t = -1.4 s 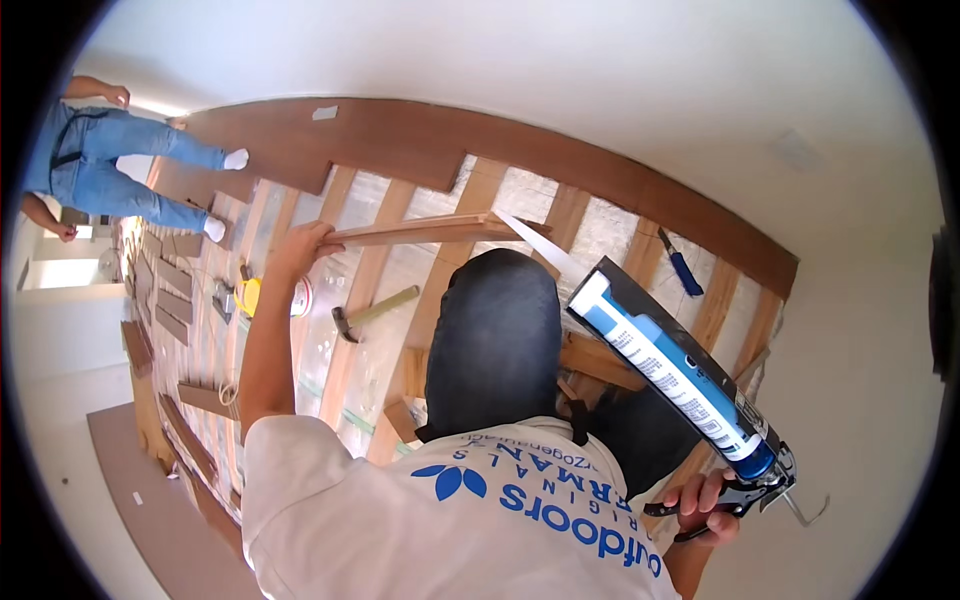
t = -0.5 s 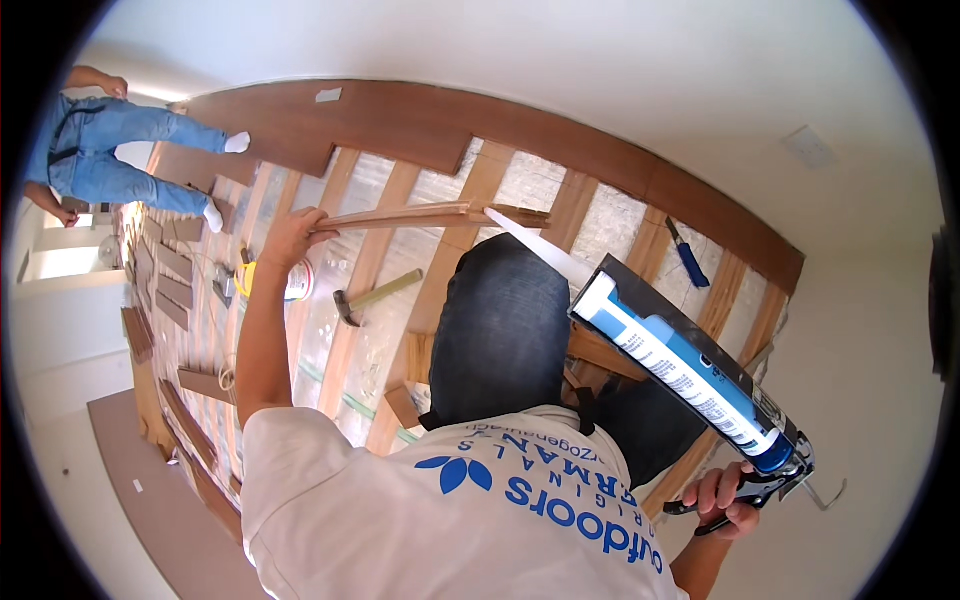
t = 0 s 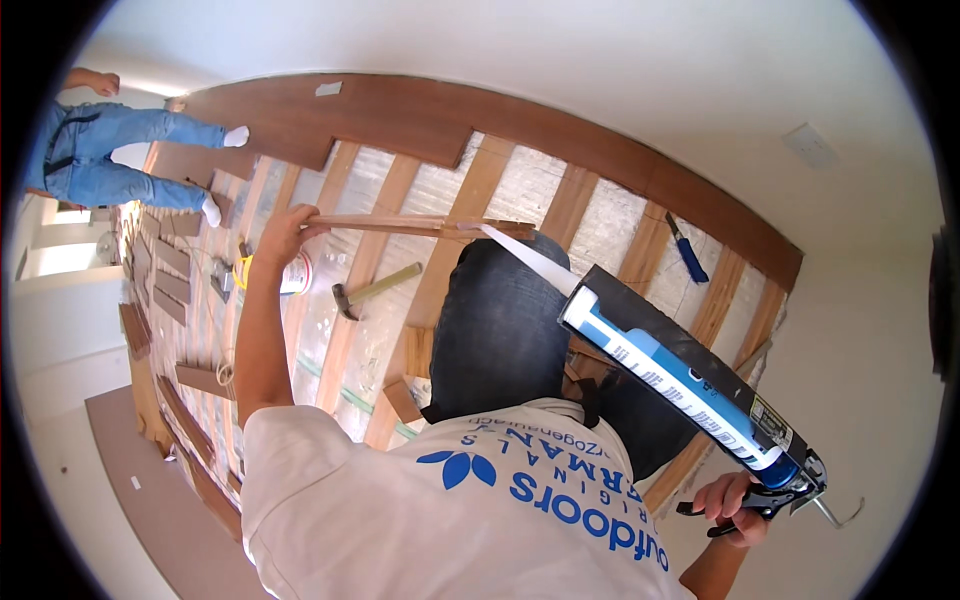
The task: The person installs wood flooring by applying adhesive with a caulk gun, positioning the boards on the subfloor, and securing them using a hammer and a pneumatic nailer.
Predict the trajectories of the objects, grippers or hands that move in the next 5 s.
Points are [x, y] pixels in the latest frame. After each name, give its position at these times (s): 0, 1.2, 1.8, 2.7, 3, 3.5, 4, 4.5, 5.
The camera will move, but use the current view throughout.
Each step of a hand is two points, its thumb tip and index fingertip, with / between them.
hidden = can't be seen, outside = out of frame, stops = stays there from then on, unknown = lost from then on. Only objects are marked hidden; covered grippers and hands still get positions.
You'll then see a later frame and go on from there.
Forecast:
brown wooden floorboard: [402, 225] [400, 191] [204, 121] [357, 96] [352, 93] [356, 94] [250, 119] [253, 132] [281, 141]
caulk gun with blue and white cartridge: [682, 375] [693, 367] [814, 264] [239, 31] [255, 23] [294, 57] [429, 146] [555, 226] [649, 283]
left hand: [324, 229]/[316, 217] [316, 222]/[306, 210] [178, 147]/[189, 131] [374, 140]/[408, 116] [375, 139]/[411, 113] [388, 143]/[415, 118] [273, 137]/[304, 103] [199, 156]/[225, 120] [185, 160]/[212, 125]
right hand: [731, 518]/[749, 468] [740, 542]/[747, 500] [774, 548]/[805, 482] [340, 211]/[317, 82] [353, 180]/[338, 70] [401, 241]/[372, 136] [549, 375]/[537, 259] [674, 428]/[652, 344] [716, 438]/[703, 382]

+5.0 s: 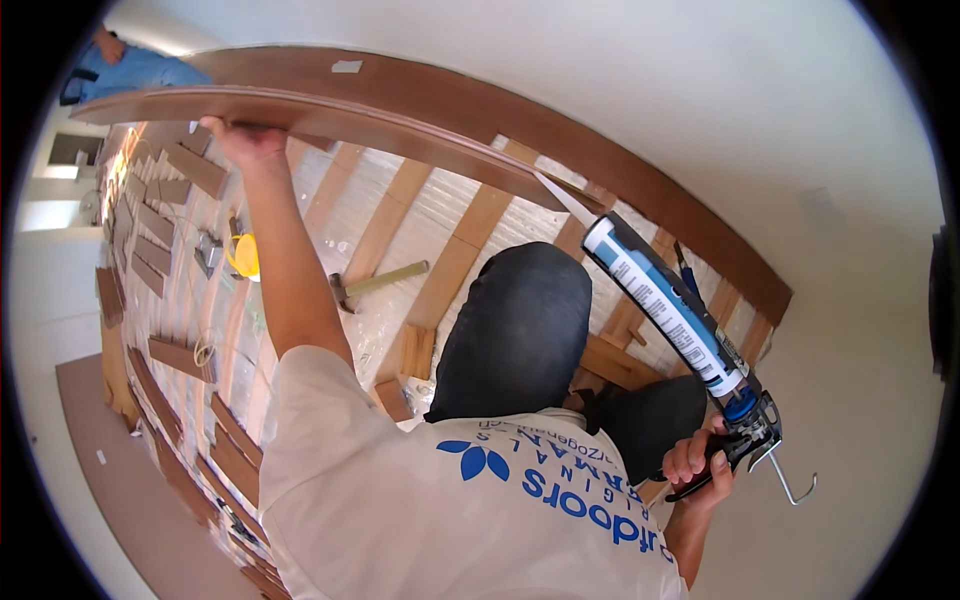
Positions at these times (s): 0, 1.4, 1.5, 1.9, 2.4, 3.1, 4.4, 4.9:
brown wooden floorboard: [307, 115] [424, 132] [430, 126] [456, 117] [502, 160] [473, 204] [617, 240] [610, 222]
caulk gun with blue and white cartridge: [678, 318] [757, 445] [757, 461] outside [553, 549] hidden hidden hidden
left hand: [198, 122]/[233, 86] [312, 112]/[342, 89] [312, 109]/[343, 86] [387, 117]/[410, 113] [386, 139]/[406, 135] [370, 192]/[390, 188] [507, 193]/[516, 196] [510, 181]/[517, 186]
right hand: [724, 460]/[716, 411] [711, 578]/[751, 517] [706, 590]/[748, 531] outside [562, 521]/[549, 538] [647, 472]/[650, 477] [746, 334]/[737, 320] [737, 317]/[731, 304]

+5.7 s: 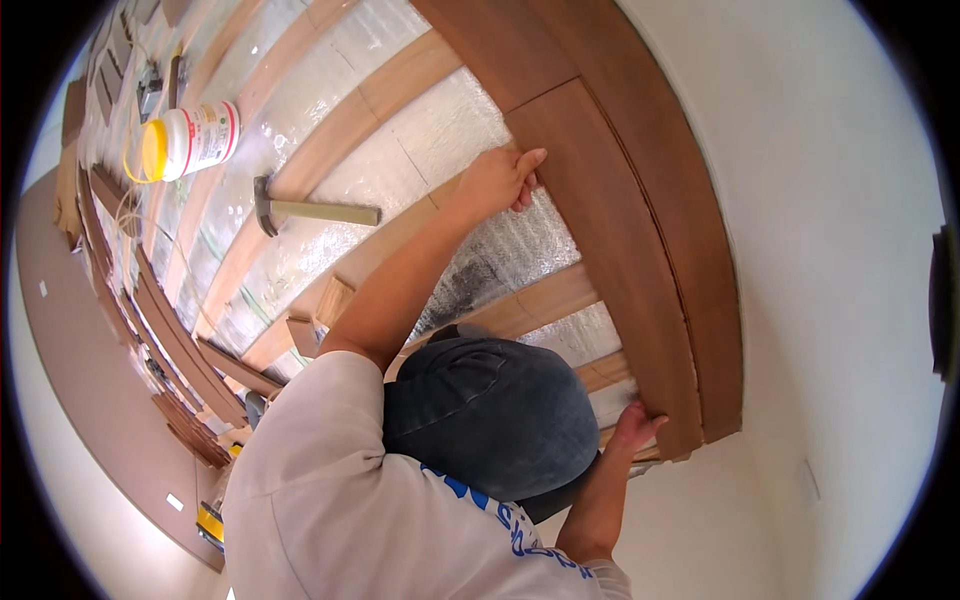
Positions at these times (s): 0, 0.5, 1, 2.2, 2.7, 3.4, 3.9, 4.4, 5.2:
brown wooden floorboard: [630, 258] [608, 250] [593, 262] [594, 285] [590, 248] [623, 238] [587, 248] [610, 218] [622, 241]
left hand: [539, 152]/[525, 188] [532, 150]/[519, 186] [518, 133]/[502, 161] [621, 340]/[670, 312] [630, 345]/[676, 323] [603, 226]/[591, 226] [598, 218]/[581, 217] [610, 228]/[592, 223] [497, 120]/[493, 99]
right hand: [668, 416]/[664, 395] [665, 408]/[657, 386] [658, 392]/[633, 378] [689, 410]/[700, 420] [697, 416]/[706, 415] [691, 422]/[699, 422] [676, 411]/[689, 402] [678, 400]/[696, 395] [640, 400]/[669, 395]

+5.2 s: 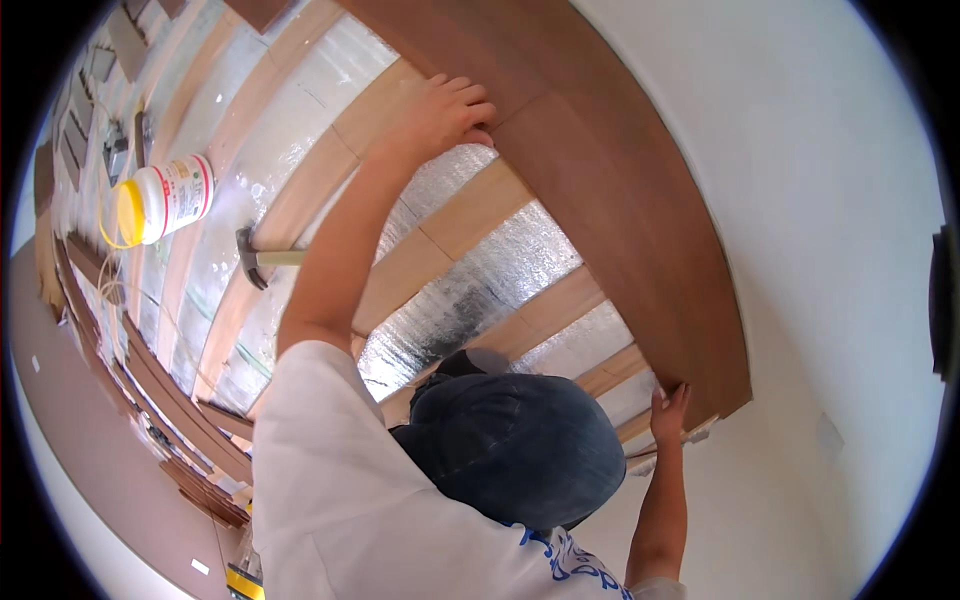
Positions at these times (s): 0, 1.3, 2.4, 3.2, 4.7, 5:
claw hammer with yellowish handle: [285, 258] [285, 258] [625, 345] [686, 432] [557, 497] [545, 492]
left hand: [487, 139]/[481, 118] [446, 217]/[447, 193] [661, 372]/[698, 364] [626, 323]/[668, 303] [473, 242]/[509, 217] [385, 306]/[393, 282]
right hand: [657, 392]/[684, 382] [579, 402]/[588, 383] [624, 437]/[626, 429] [664, 432]/[660, 431] [536, 505]/[538, 507] [517, 486]/[523, 491]

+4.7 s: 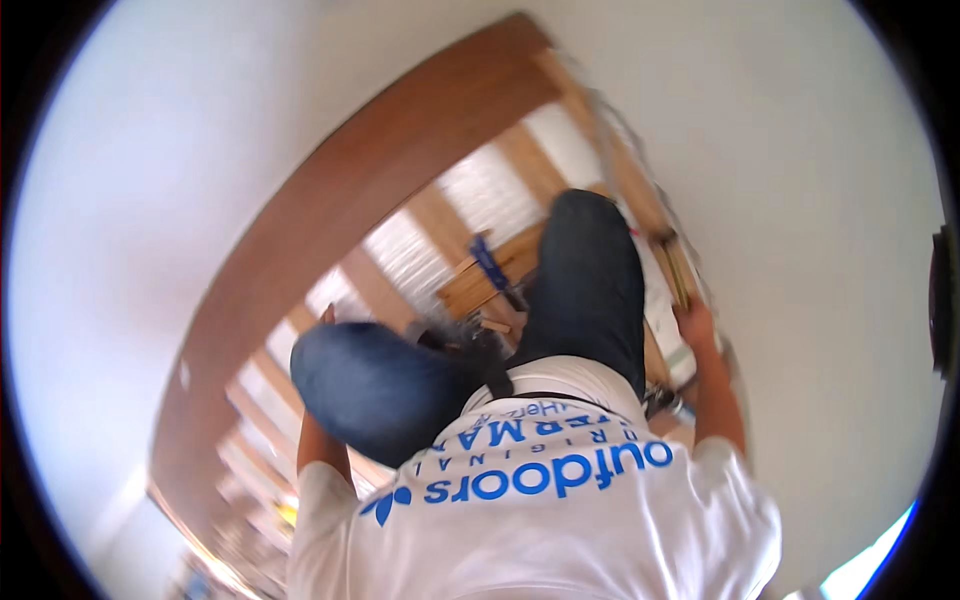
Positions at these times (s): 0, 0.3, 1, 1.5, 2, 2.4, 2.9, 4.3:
yellow-green pneumatic nailer: hidden hidden hidden hidden [557, 405] [557, 405] hidden [562, 455]
left hand: [355, 328]/[337, 305] [391, 395]/[380, 384] [384, 199]/[383, 180] [492, 139]/[497, 116] [485, 144]/[492, 122] [479, 141]/[488, 114] [489, 141]/[496, 119] [535, 113]/[547, 110]
right hand: [680, 303]/[691, 298] [677, 311]/[691, 303] [678, 252]/[679, 236] [713, 338]/[718, 325] [634, 226]/[638, 221] [609, 250]/[620, 257] [607, 257]/[627, 260] [543, 452]/[552, 453]

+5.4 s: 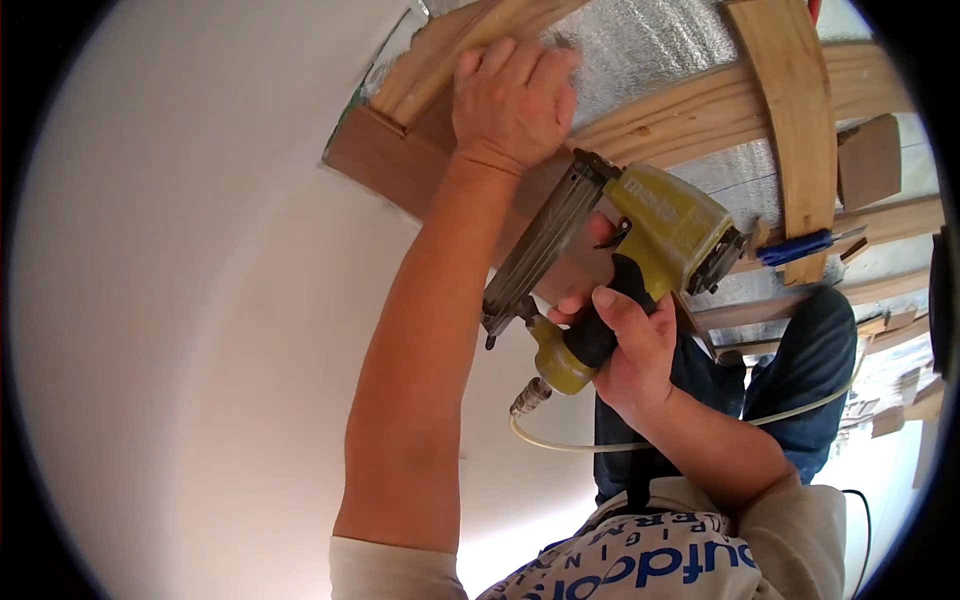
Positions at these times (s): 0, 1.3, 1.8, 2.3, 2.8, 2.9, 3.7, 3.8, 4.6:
yellow-green pneumatic nailer: [622, 255] [629, 290] [638, 294] [628, 277] [675, 350] [675, 343] [674, 342] [674, 342] [799, 360]
left hand: [556, 76]/[573, 66] [550, 74]/[572, 63] [557, 76]/[566, 67] [554, 74]/[566, 66] [590, 115]/[601, 109] [649, 192]/[661, 193] [664, 202]/[672, 198] [664, 201]/[673, 201] [649, 190]/[659, 187]
right hand: [610, 289]/[608, 230] [602, 296]/[610, 269] [623, 321]/[632, 265] [610, 304]/[615, 266] [670, 380]/[677, 336] [670, 373]/[679, 329] [666, 361]/[671, 330] [665, 360]/[670, 330] [822, 388]/[808, 389]

